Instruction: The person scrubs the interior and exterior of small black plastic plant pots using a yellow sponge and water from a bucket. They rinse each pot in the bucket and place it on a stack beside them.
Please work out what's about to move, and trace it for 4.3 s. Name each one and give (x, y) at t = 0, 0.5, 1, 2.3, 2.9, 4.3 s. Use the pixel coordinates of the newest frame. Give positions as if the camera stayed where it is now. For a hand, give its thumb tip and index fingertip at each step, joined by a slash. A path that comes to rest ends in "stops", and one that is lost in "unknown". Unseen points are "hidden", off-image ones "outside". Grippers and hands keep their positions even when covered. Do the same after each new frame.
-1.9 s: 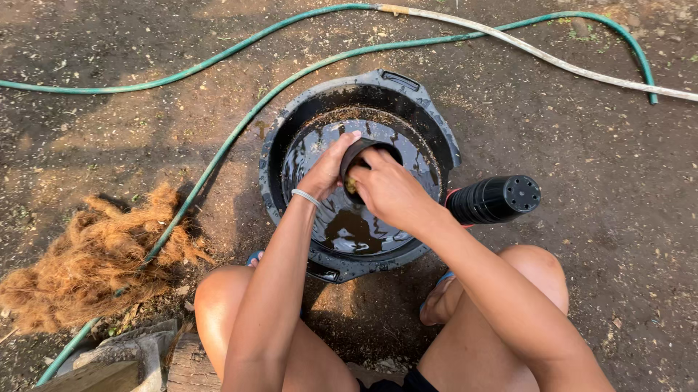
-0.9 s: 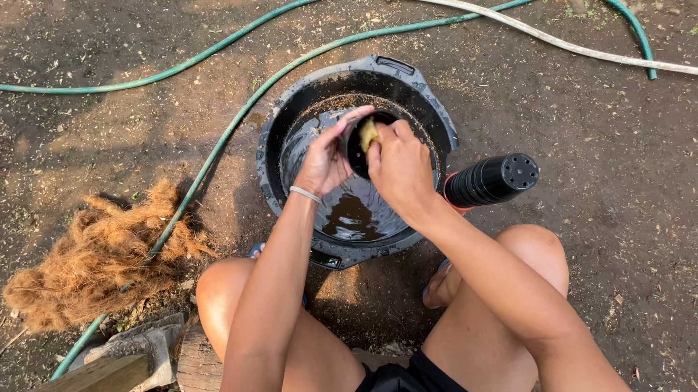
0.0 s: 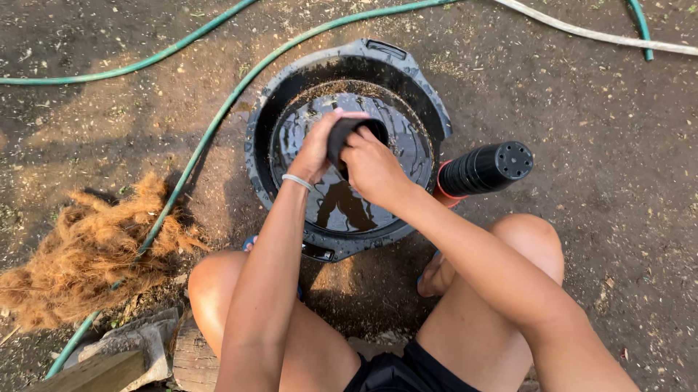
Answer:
small black plastic pot: (356, 144) (312, 177) hidden (320, 133) (340, 118) (357, 136)
yellow sponge: (360, 166) (360, 179) (362, 197) (364, 134) (389, 104) (353, 163)
left hand: (340, 112)/(366, 121) (320, 174)/(287, 170) (336, 200)/(311, 187) (337, 153)/(308, 120) (326, 107)/(318, 99) (332, 107)/(337, 140)
right hand: (353, 168)/(348, 163) (362, 178)/(362, 175) (359, 202)/(360, 196) (365, 125)/(363, 114) (385, 108)/(387, 84) (357, 149)/(347, 144)

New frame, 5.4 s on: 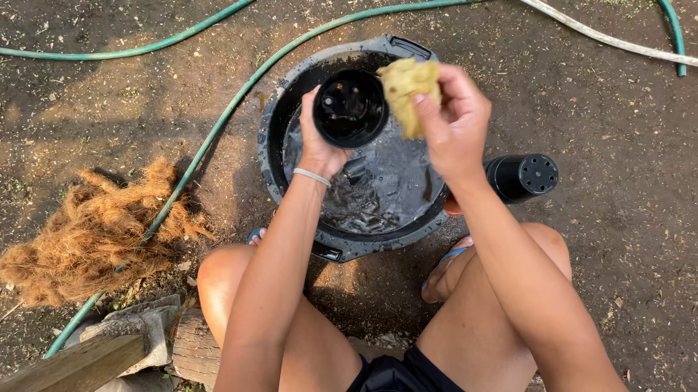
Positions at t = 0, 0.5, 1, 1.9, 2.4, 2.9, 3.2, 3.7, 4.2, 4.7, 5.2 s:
small black plastic pot: (350, 108) (375, 124) (341, 120) (353, 181) (360, 182) (365, 184) (363, 180) (374, 201) (374, 194) (373, 187) (377, 176)
yellow sponge: (410, 94) (352, 130) (407, 135) hidden hidden (444, 160) stops
left hand: (313, 88)/(349, 86) (346, 94)/(368, 105) (331, 99)/(325, 107) (360, 176)/(339, 153) (367, 177)/(347, 155) (368, 178)/(353, 158) (369, 179)/(359, 159) (355, 198)/(342, 192) (363, 205)/(352, 200) (363, 202)/(353, 194) (366, 171)/(361, 173)
right hand: (418, 92)/(417, 74) (363, 141)/(355, 134) (406, 148)/(398, 135) (387, 179)/(384, 169) (377, 181)/(383, 155) (361, 202)/(369, 158) (362, 199)/(371, 160) (365, 207)/(385, 187) (367, 200)/(386, 186) (366, 198)/(393, 182) (370, 181)/(385, 160)

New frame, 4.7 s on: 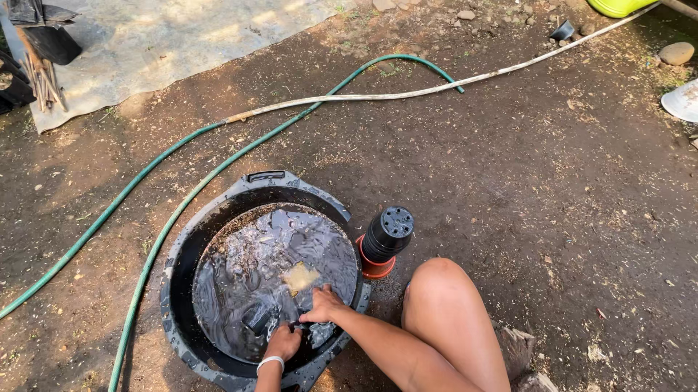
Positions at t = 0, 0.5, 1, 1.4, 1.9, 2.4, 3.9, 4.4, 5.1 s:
small black plastic pot: (302, 307) (296, 297) (266, 249) (260, 245) (232, 229) (263, 250) (225, 242) (238, 242) (359, 194)
left hand: (300, 328)/(288, 324) (286, 298)/(283, 302) (245, 269)/(252, 264) (240, 265)/(248, 259) (228, 275)/(229, 264) (238, 278)/(241, 275) (226, 280)/(226, 278) (240, 278)/(245, 272) (277, 283)/(279, 281)
right hand: (299, 323)/(317, 290) (288, 311)/(294, 282) (297, 218)/(293, 233) (288, 248)/(286, 234) (310, 252)/(291, 245) (309, 259)/(304, 250) (309, 258)/(298, 244) (298, 243)/(297, 242) (358, 208)/(370, 173)

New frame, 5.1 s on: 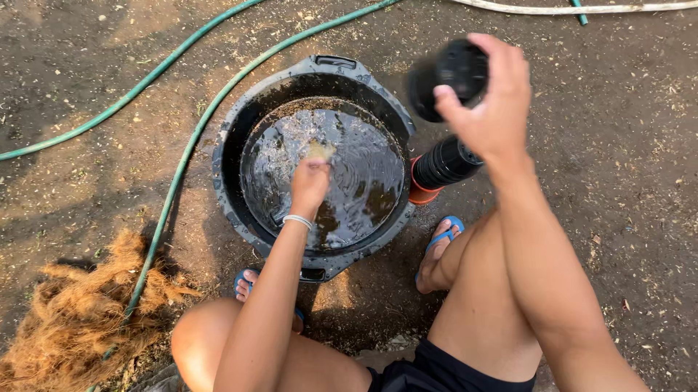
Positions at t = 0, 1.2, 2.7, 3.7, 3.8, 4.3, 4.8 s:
small black plastic pot: (447, 81) (455, 150) stops
small black plastic pot: hidden (308, 210) (332, 192) (317, 185) (322, 193) (339, 221) hidden
left hand: (325, 167)/(326, 166) (328, 231)/(298, 214) (316, 181)/(307, 199) (299, 174)/(299, 186) (301, 183)/(303, 198) (321, 209)/(321, 227) (347, 221)/(334, 211)
right hand: (445, 95)/(477, 49) (347, 199)/(349, 176) (349, 175)/(348, 177) (356, 138)/(362, 127) (343, 128)/(347, 118) (278, 123)/(273, 120) (234, 195)/(236, 197)

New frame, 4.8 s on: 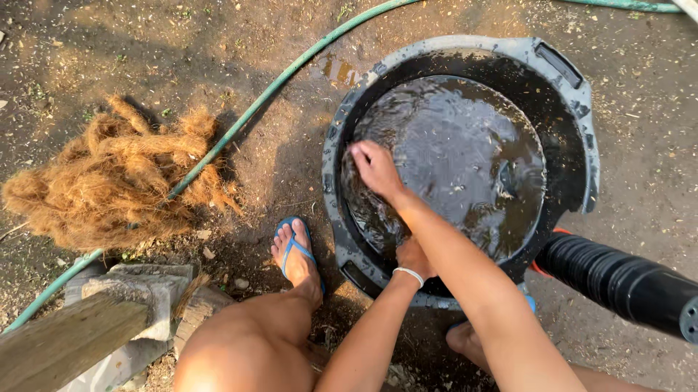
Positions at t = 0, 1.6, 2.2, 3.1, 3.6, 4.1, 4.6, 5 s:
yellow sponge: (463, 168) (463, 168) (469, 217) (565, 206) (604, 180) (569, 194) (608, 204) (577, 221)
small black plastic pot: hidden (391, 185) (404, 191) (468, 189) (534, 216) (495, 168) (510, 171) (494, 157)
left hand: (449, 253)/(437, 228) (376, 183)/(381, 187) (404, 200)/(378, 191) (462, 171)/(452, 182) (547, 197)/(535, 186) (500, 141)/(490, 145) (505, 138)/(493, 141) (483, 123)/(482, 130)
right hand: (354, 150)/(352, 150) outside (468, 226)/(478, 206) (568, 190)/(565, 190) (607, 181)/(602, 167) (559, 211)/(568, 187) (597, 206)/(620, 181) (577, 215)/(594, 204)

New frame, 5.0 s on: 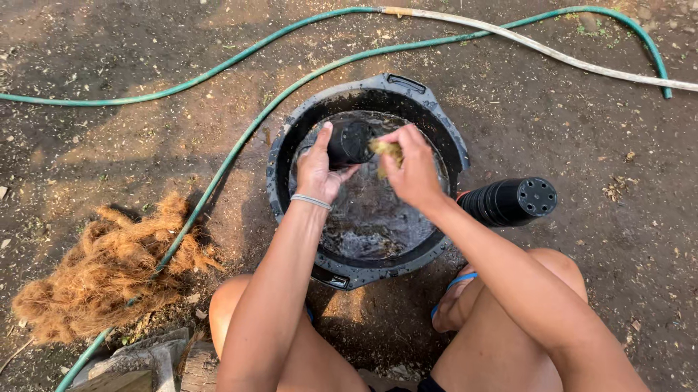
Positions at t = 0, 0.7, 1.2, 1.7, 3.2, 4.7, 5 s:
yellow sponge: (387, 154) (380, 150) (386, 141) (380, 150) (399, 128) (382, 134) (392, 134)
small black plastic pot: (348, 144) (359, 152) (354, 145) (359, 141) (393, 162) (362, 130) (359, 137)
left hand: (326, 125)/(336, 132) (342, 128)/(344, 137) (337, 126)/(344, 130) (334, 127)/(346, 133) (392, 163)/(390, 177) (341, 144)/(359, 139) (332, 146)/(347, 134)
right hand: (386, 150)/(387, 140) (387, 153)/(387, 140) (386, 152)/(385, 139) (385, 161)/(382, 148) (402, 120)/(398, 110) (386, 147)/(388, 121) (390, 134)/(393, 115)

